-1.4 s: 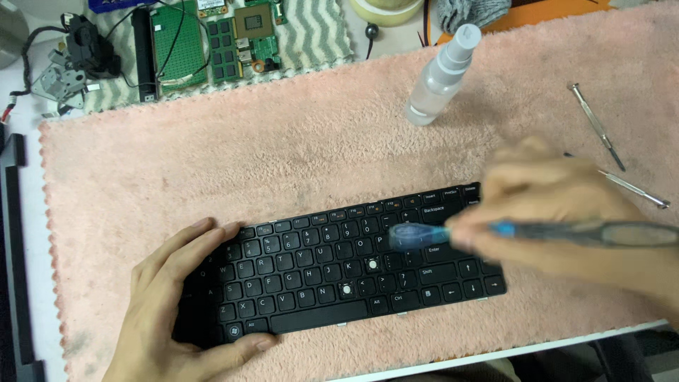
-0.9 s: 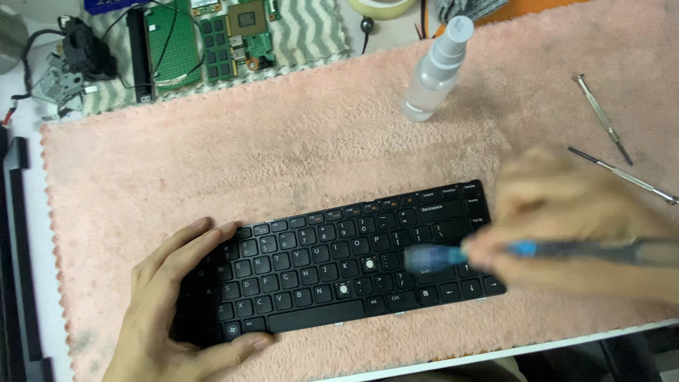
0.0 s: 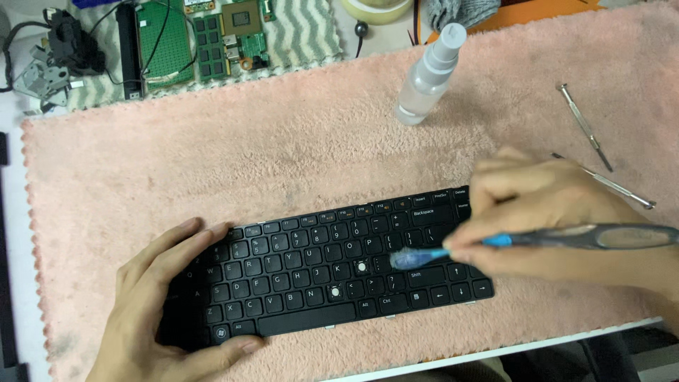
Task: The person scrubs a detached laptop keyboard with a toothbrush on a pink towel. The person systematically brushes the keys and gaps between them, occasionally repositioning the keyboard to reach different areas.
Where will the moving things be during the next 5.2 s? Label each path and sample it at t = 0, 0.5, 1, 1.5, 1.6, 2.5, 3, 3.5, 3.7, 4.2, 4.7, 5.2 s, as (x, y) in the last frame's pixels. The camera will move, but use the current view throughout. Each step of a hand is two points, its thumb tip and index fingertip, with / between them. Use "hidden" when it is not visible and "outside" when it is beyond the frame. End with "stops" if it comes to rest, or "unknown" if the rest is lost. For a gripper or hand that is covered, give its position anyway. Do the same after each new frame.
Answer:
blue and grey toothbrush: (536, 241) (544, 210) (560, 219) (570, 259) (576, 287) (588, 229) (548, 195) (603, 203) (616, 212) outside hidden outside
left hand: (259, 348)/(216, 232) (259, 351)/(216, 232) (261, 349)/(216, 231) (260, 350)/(215, 231) (260, 349)/(215, 231) (257, 349)/(214, 232) (259, 349)/(213, 232) (262, 339)/(211, 228) (259, 336)/(211, 224) (251, 340)/(208, 227) (128, 341)/(112, 283) (113, 352)/(125, 332)
right hand: (461, 249)/(448, 239) (468, 215)/(455, 207) (491, 231)/(474, 219) (489, 277)/(477, 269) (500, 289)/(479, 284) (515, 240)/(492, 229) (475, 204)/(463, 188) (521, 221)/(506, 203) (528, 235)/(514, 216) (586, 254)/(569, 245) (542, 227)/(541, 181) (605, 170)/(555, 142)

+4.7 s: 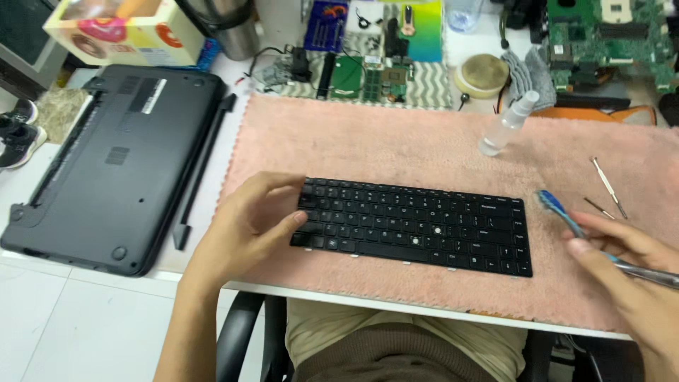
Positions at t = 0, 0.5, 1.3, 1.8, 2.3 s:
blue and grey toothbrush: (603, 253) (644, 250) outside stops
grey knitted cloth: (528, 76) (528, 76) (558, 73) (619, 238) (466, 237)
left hand: (303, 215)/(304, 182) (272, 232)/(276, 227) (390, 238)/(394, 232) (461, 209)/(461, 159) (408, 217)/(421, 200)
right hand: (576, 244)/(578, 213) (627, 225)/(590, 199) (551, 91)/(549, 89) (591, 214)/(623, 161) (486, 229)/(478, 195)

